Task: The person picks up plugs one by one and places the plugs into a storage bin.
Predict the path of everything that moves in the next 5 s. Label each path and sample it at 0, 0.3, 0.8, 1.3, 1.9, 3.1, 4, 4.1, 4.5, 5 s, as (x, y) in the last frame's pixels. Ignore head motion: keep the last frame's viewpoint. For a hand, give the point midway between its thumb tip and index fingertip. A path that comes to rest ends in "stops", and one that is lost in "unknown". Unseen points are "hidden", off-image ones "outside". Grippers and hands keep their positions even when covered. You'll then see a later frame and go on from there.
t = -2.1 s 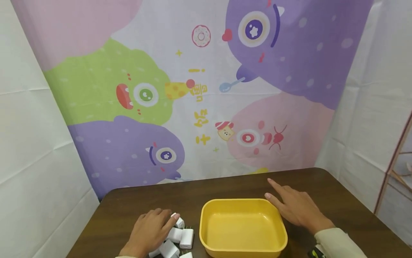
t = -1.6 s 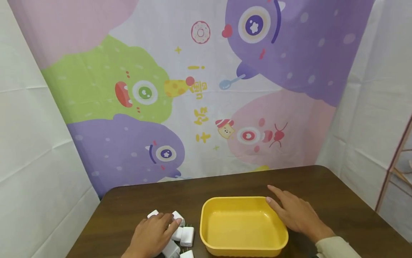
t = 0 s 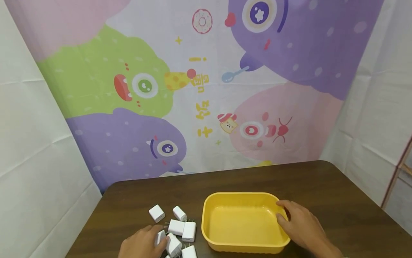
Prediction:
white plug adapter: (173, 244) (173, 244) (173, 244) (174, 243) (173, 238) (177, 223) (190, 216) (192, 214) (200, 214) (213, 214)
left hand: (166, 229) (164, 233) (168, 237) (173, 241) (171, 237) (176, 221) (187, 215) (189, 214) (198, 213) (209, 213)

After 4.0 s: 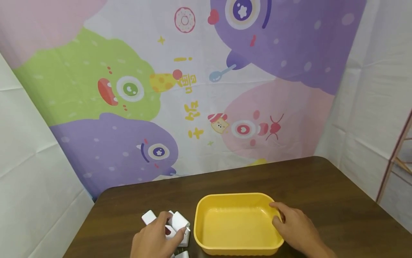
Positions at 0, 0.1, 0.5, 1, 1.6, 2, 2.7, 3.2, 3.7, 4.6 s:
white plug adapter: (180, 222) (182, 220) (190, 219) (203, 219) (218, 219) (228, 222) (240, 221) (247, 224) (251, 225) (254, 225)
left hand: (179, 220) (181, 219) (190, 217) (201, 217) (216, 218) (226, 222) (235, 220) (242, 222) (246, 223) (251, 223)

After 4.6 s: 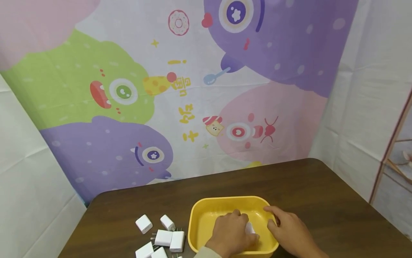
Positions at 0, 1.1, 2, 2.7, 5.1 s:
left hand: (247, 226) (233, 218) (211, 220) (196, 221) unknown

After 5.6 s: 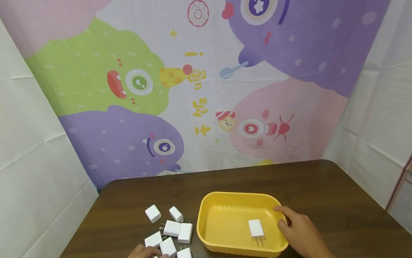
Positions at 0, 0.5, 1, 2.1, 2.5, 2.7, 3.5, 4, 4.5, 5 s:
white plug adapter: hidden hidden hidden (186, 232) (195, 219) (199, 219) (213, 219) (222, 222) (230, 225) (238, 230)
left hand: (166, 251) (165, 247) (170, 243) (188, 217) (196, 205) (199, 204) (213, 204) (221, 207) (230, 210) (237, 214)

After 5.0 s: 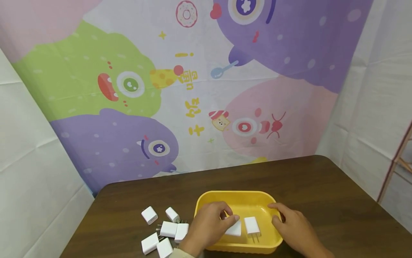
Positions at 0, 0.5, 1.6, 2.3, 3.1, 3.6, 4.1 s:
white plug adapter: (234, 228) (238, 231) (247, 237) (252, 239) (242, 239) stops
left hand: (232, 212) (236, 215) (242, 224) (246, 227) (232, 224) (215, 223) (198, 226)

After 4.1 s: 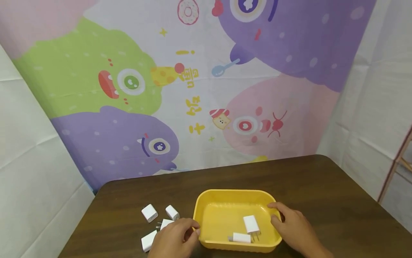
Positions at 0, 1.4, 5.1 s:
left hand: (198, 224) (152, 240) unknown

